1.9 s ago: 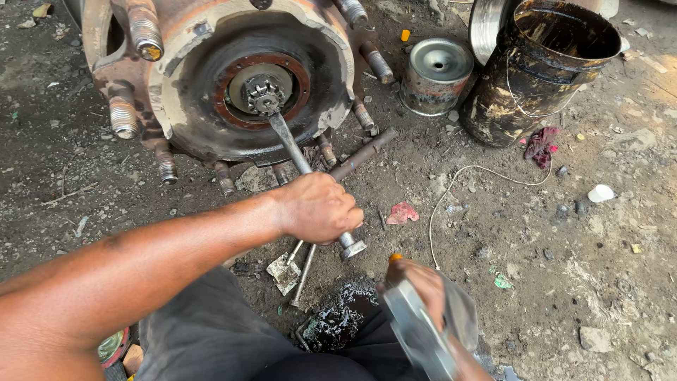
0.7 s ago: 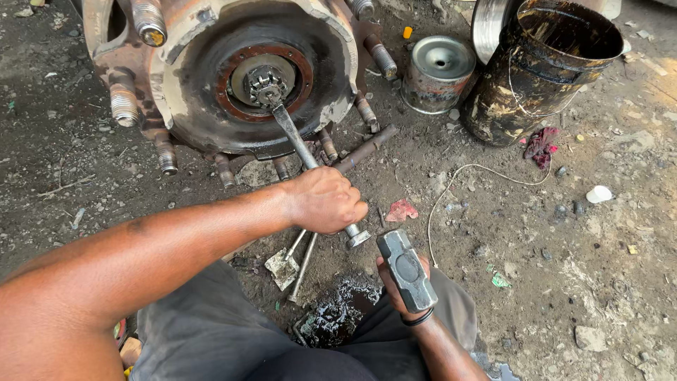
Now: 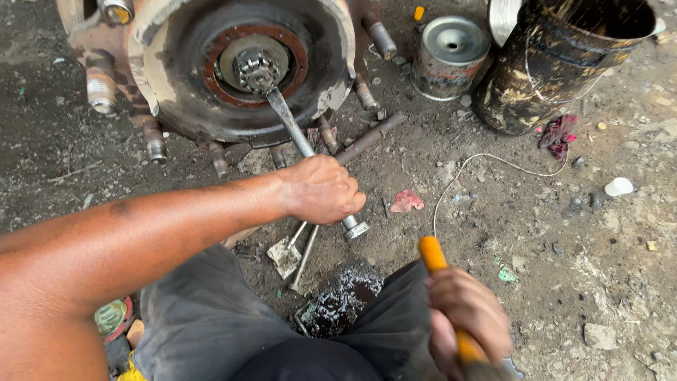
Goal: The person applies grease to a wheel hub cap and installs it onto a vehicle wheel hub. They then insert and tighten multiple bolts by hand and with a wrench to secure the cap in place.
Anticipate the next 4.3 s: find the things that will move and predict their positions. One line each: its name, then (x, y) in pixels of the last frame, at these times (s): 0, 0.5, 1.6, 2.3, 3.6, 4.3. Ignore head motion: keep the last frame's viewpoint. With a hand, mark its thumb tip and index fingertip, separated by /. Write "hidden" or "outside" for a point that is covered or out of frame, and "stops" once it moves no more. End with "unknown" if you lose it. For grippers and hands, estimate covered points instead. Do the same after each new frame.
steel chisel: (314, 162) (313, 211) outside outside (197, 297) (165, 302)
orange-handled hammer: (455, 312) (415, 265) (25, 347) outside (162, 285) (162, 285)
yellow rag: (131, 370) (131, 370) (131, 370) (131, 370) (131, 370) outside
left hand: (343, 206)/(339, 199) (343, 253)/(333, 242) (115, 303)/(127, 320) outside (207, 289)/(199, 293) outside
right hand: (432, 319)/(441, 316) (398, 243)/(401, 239) (81, 349)/(85, 339) (309, 221)/(307, 222) (331, 242)/(335, 240) (338, 227)/(344, 224)

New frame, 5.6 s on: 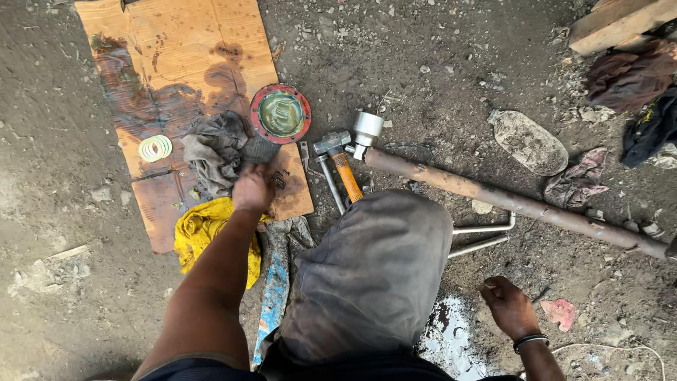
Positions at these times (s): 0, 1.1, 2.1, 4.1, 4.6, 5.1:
handful of small dark bolts: (279, 178) (283, 177) (439, 180) hidden (527, 230) (511, 281)
left hand: (274, 183)/(264, 170) (283, 177)/(281, 179) (427, 175)/(431, 168) (419, 192)/(420, 174) (488, 213)/(492, 190) (178, 169)/(152, 163)
right hand: (481, 286)/(487, 283) (465, 270)/(471, 267) (461, 163)/(433, 168) (476, 293)/(466, 287) (511, 198)/(499, 196) (516, 261)/(502, 266)

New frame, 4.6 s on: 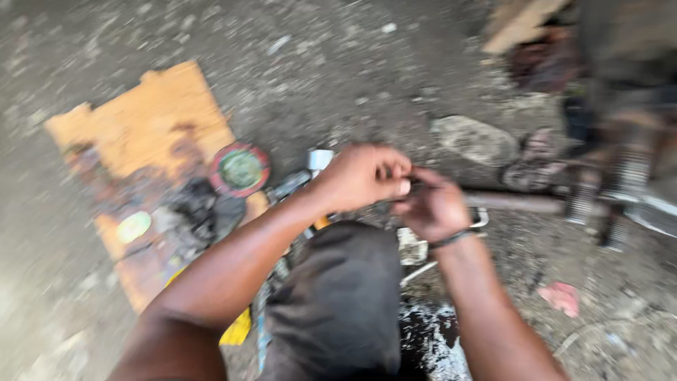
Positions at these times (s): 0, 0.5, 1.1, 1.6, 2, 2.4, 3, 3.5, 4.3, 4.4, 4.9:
yellow rag: (231, 323) (231, 323) (187, 276) outside (160, 211) (245, 260) (54, 197) (31, 176) (243, 233) stops
grey rag: (196, 219) (189, 202) (138, 191) (138, 191) (157, 196) (167, 199) outside (143, 202) (162, 190) stops
black hub cap with red rim: (239, 169) (239, 169) (239, 169) (239, 169) (239, 169) (239, 169) (239, 169) (239, 169) (239, 169) (226, 151) (231, 141)
handful of small dark bolts: (415, 188) (456, 250) (456, 258) (479, 257) (477, 265) (477, 279) (470, 276) (461, 268) (453, 293) (453, 294) (449, 282)
left hand: (391, 185)/(392, 167) (162, 217)/(139, 217) (188, 263)/(171, 257) outside (202, 201)/(195, 199) (249, 223)/(225, 201) (124, 221)/(113, 215) (87, 196)/(37, 190) (267, 193)/(259, 190) (256, 182)/(246, 184) (222, 152)/(218, 154)
right hand: (416, 172)/(404, 172) (460, 233)/(450, 240) (458, 237)/(449, 245) (475, 236)/(467, 241) (477, 250)/(470, 251) (482, 266)/(472, 266) (473, 265)/(462, 261) (463, 253)/(450, 256) (453, 276)/(441, 278) (453, 276)/(440, 279) (449, 265)/(439, 270)

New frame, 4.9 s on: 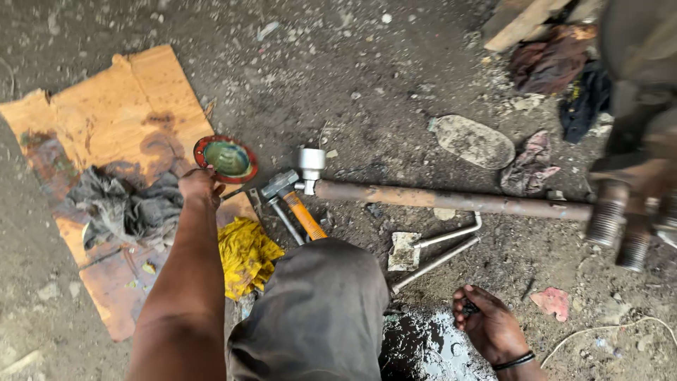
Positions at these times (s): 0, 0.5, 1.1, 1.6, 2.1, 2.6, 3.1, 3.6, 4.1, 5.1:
black hub cap with red rim: (225, 159) (411, 187) outside outside outside outside outside outside outside outside
left hand: (211, 166)/(205, 168) (320, 156)/(327, 151) (491, 310)/(518, 312) (564, 314)/(602, 332) (573, 294)/(642, 332) (524, 279)/(567, 294) (551, 322)/(571, 308) (561, 316)/(579, 307) (583, 332)/(616, 355) (567, 320)/(589, 334)
right hand: (469, 290)/(458, 295) (469, 291)/(457, 288) outside outside outside outside/(568, 370) outside outside outside outside

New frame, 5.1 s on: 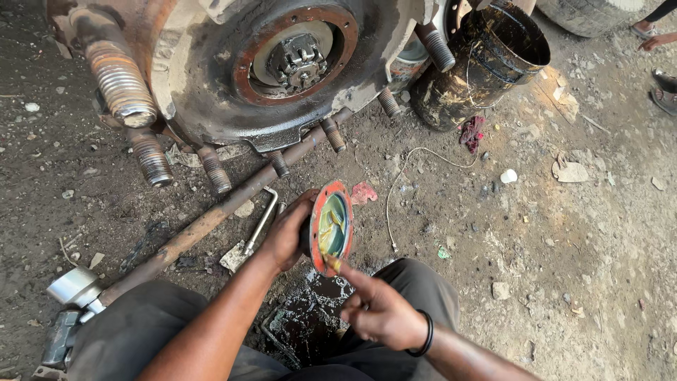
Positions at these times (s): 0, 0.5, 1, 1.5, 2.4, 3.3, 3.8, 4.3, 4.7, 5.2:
black hub cap with red rim: (330, 228) (320, 225) (311, 217) (315, 186) (306, 86) (312, 77) stops
handful of small dark bolts: hidden hidden (386, 274) (366, 238) (385, 133) hidden hidden hidden (382, 63) (379, 65)
left hand: (309, 198)/(333, 193) (321, 210)/(316, 195) (273, 197)/(314, 196) (272, 154)/(319, 165) (250, 72)/(314, 96) (269, 67)/(319, 86) (273, 65)/(317, 78) (277, 64)/(318, 79) (277, 63)/(322, 78) (274, 71)/(317, 81)
right hand: (355, 316)/(336, 256) (347, 300)/(336, 243) (380, 252)/(374, 252) (375, 212)/(362, 204) (382, 99)/(379, 89) (364, 58)/(365, 51) (351, 49)/(362, 49) (352, 51)/(363, 49) (353, 49)/(360, 52) (357, 47)/(366, 53)

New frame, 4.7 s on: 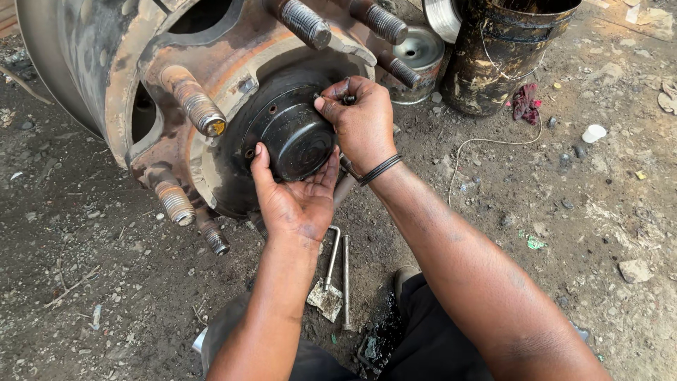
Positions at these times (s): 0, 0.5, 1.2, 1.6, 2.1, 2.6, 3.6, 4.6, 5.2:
handful of small dark bolts: (348, 101) (343, 105) (343, 109) (338, 111) (338, 109) (339, 109) (339, 106) hidden hidden
right hand: (317, 101)/(325, 101) (318, 101)/(328, 101) (315, 104)/(323, 108) (316, 103)/(325, 104) (312, 102)/(320, 111) (311, 98)/(319, 105) (307, 101)/(319, 106) (305, 95)/(311, 94) (303, 92)/(308, 93)

